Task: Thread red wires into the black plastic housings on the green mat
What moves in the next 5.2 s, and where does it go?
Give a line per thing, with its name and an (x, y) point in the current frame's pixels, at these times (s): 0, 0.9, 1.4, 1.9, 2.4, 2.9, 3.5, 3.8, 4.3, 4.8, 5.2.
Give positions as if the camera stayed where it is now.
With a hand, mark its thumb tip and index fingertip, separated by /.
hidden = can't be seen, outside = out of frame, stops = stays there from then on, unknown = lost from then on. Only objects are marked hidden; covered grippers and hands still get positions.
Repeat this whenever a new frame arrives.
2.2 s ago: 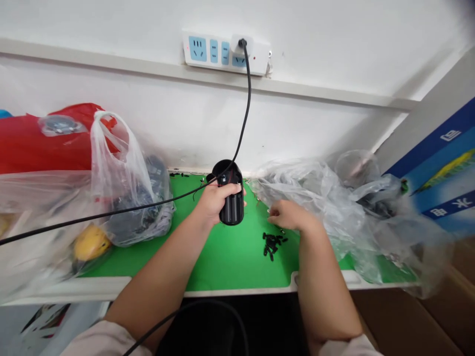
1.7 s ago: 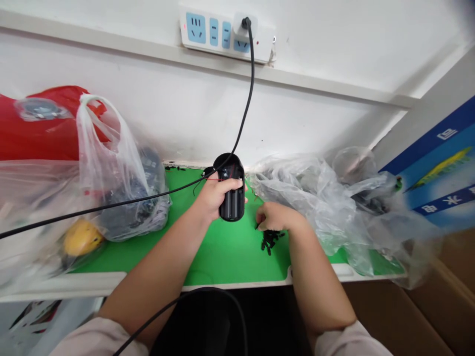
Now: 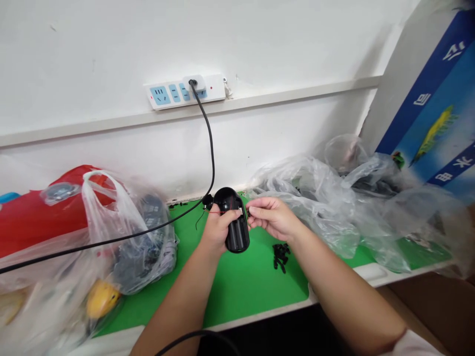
black plastic housing: (233, 221) (234, 221) (231, 219) (232, 220) (235, 222) (251, 232) (255, 213) (249, 212) (256, 219) (262, 222) (237, 207)
left hand: (242, 212)/(233, 202) (245, 213)/(234, 200) (238, 212)/(232, 199) (242, 215)/(235, 200) (245, 215)/(238, 206) (258, 230)/(258, 213) (263, 228)/(256, 212) (259, 222)/(246, 210) (258, 231)/(251, 214) (260, 239)/(256, 214) (247, 217)/(237, 202)
right hand: (251, 211)/(247, 208) (245, 212)/(245, 211) (240, 218)/(231, 211) (243, 220)/(238, 217) (249, 203)/(242, 200) (256, 198)/(245, 195) (269, 193)/(252, 194) (257, 200)/(247, 193) (262, 189)/(253, 192) (256, 196)/(253, 200) (258, 200)/(254, 199)

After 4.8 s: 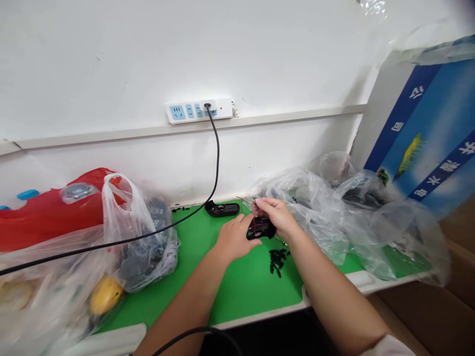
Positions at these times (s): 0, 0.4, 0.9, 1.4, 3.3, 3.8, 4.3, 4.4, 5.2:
black plastic housing: (260, 227) (238, 213) (229, 209) (238, 213) hidden hidden hidden hidden hidden
black plastic housing: (222, 209) (222, 209) (222, 209) (222, 209) (222, 209) (211, 217) (210, 220) (200, 228) (211, 211)
left hand: (258, 244)/(255, 220) (247, 222)/(238, 208) (239, 211)/(229, 204) (246, 215)/(240, 209) unknown
right hand: (256, 202)/(253, 207) (258, 206)/(254, 205) (258, 204)/(256, 203) (263, 208)/(267, 201) (240, 219)/(236, 203) (229, 222)/(218, 203) (222, 230)/(228, 203) (216, 238)/(225, 206) (238, 230)/(237, 224)

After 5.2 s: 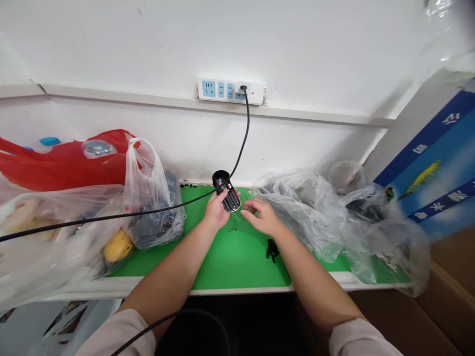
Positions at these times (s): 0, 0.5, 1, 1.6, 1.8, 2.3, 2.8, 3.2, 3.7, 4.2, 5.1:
black plastic housing: (226, 191) (229, 194) (227, 194) (228, 194) (228, 195) (230, 196) (233, 203) (237, 208) (235, 210) (236, 212) (227, 203)
left hand: (228, 190)/(229, 187) (233, 193)/(230, 189) (230, 192)/(229, 189) (231, 192)/(229, 190) (231, 193)/(229, 190) (232, 193)/(230, 192) (240, 199)/(238, 199) (245, 204)/(243, 203) (244, 205)/(242, 204) (245, 207)/(245, 207) (233, 198)/(227, 195)
right hand: (244, 214)/(243, 209) (246, 214)/(243, 214) (246, 213)/(244, 218) (245, 209)/(245, 217) (244, 209)/(243, 218) (242, 213)/(245, 223) (264, 205)/(267, 219) (279, 240)/(275, 237) (293, 246)/(286, 242) (286, 244)/(287, 250) (246, 218)/(247, 217)

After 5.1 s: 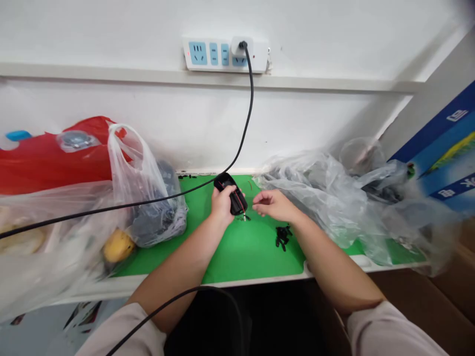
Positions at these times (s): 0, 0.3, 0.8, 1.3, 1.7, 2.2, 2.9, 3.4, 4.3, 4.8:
black plastic housing: (231, 194) (227, 193) (228, 193) (238, 198) (243, 201) (243, 202) (245, 204) (245, 206) stops
thin wire with metal terminal: hidden hidden hidden (252, 191) (255, 196) (256, 197) stops
left hand: (237, 188)/(230, 185) (232, 186)/(225, 183) (230, 187)/(225, 184) (242, 190)/(238, 187) (252, 196)/(245, 189) (252, 196)/(248, 193) (255, 199)/(248, 195) (256, 203)/(252, 200) stops
right hand: (253, 208)/(254, 207) (254, 215)/(249, 212) (253, 201)/(251, 197) (254, 195)/(254, 198) (257, 200)/(253, 199) (260, 200)/(254, 199) (258, 200)/(259, 198) stops

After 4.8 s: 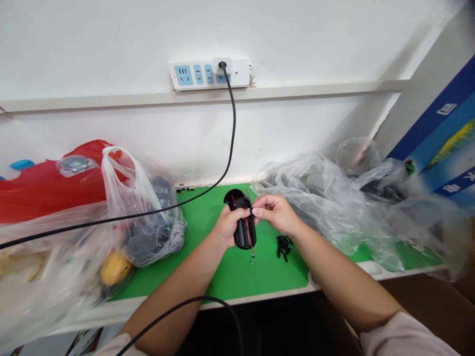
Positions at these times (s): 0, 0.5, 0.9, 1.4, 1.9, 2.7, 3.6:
black plastic housing: (241, 219) (237, 214) (238, 215) (239, 218) (241, 217) (256, 213) (256, 213)
left hand: (251, 212)/(250, 209) (247, 208)/(244, 209) (246, 209)/(243, 206) (247, 213)/(243, 214) (248, 211)/(247, 206) (265, 229)/(262, 211) (267, 226)/(258, 214)
right hand: (253, 213)/(254, 211) (248, 210)/(246, 213) (247, 215)/(241, 213) (249, 218)/(244, 218) (253, 202)/(245, 207) (259, 198)/(249, 194) (267, 198)/(246, 197)

